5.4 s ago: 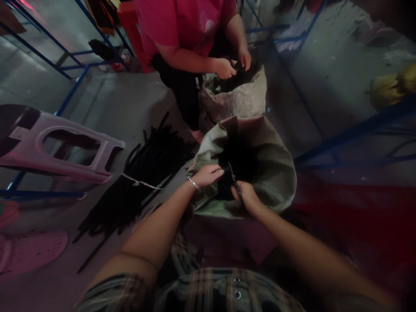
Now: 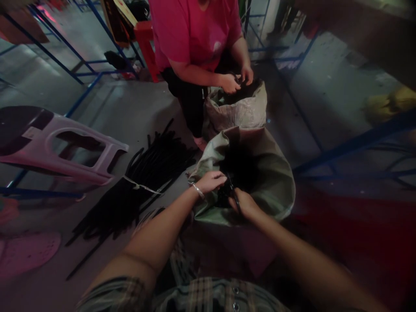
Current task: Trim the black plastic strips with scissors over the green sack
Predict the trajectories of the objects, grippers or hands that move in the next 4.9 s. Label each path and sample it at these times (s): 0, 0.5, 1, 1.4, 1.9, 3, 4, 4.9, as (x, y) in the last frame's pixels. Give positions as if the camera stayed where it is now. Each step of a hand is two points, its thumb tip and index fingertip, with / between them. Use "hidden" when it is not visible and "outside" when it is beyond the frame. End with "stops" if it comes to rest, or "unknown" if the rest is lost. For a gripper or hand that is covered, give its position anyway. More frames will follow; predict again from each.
black plastic strip: (224, 177) (224, 179) (225, 179) (224, 178) (223, 178) (221, 175) (217, 173) (216, 172)
left hand: (227, 179)/(225, 182) (227, 181)/(227, 185) (227, 180)/(224, 185) (226, 180)/(223, 185) (224, 179)/(221, 184) (223, 176)/(221, 181) (219, 175)/(219, 177) (218, 175)/(220, 177)

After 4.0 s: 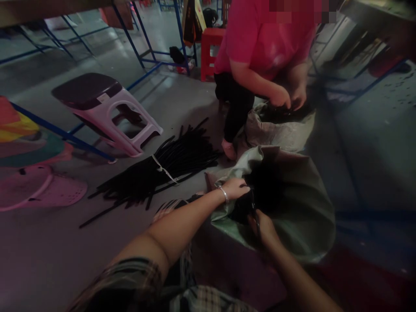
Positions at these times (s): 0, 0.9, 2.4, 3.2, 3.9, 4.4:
black plastic strip: (247, 185) (246, 184) (253, 193) stops
left hand: (249, 189)/(247, 191) (247, 188)/(248, 190) (256, 197)/(252, 198) (255, 194)/(250, 198) (256, 195)/(252, 198) (253, 194)/(253, 196)

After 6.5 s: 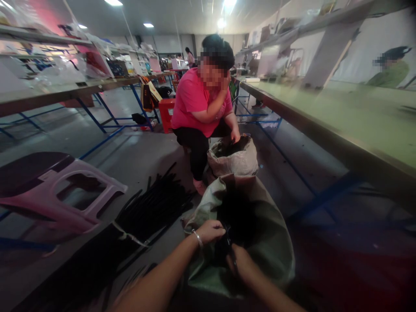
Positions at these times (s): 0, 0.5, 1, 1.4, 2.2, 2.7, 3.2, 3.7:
left hand: (225, 232)/(223, 234) (224, 228)/(221, 234) (222, 231)/(223, 234) (224, 230)/(224, 233) (224, 225)/(224, 225) (226, 232)/(225, 232) stops
right hand: (228, 257)/(228, 257) (228, 255)/(229, 258) (229, 256)/(230, 259) (232, 257)/(232, 260) (231, 250)/(231, 251) (231, 255)/(231, 251) (231, 253)/(232, 255) (231, 249)/(232, 254)

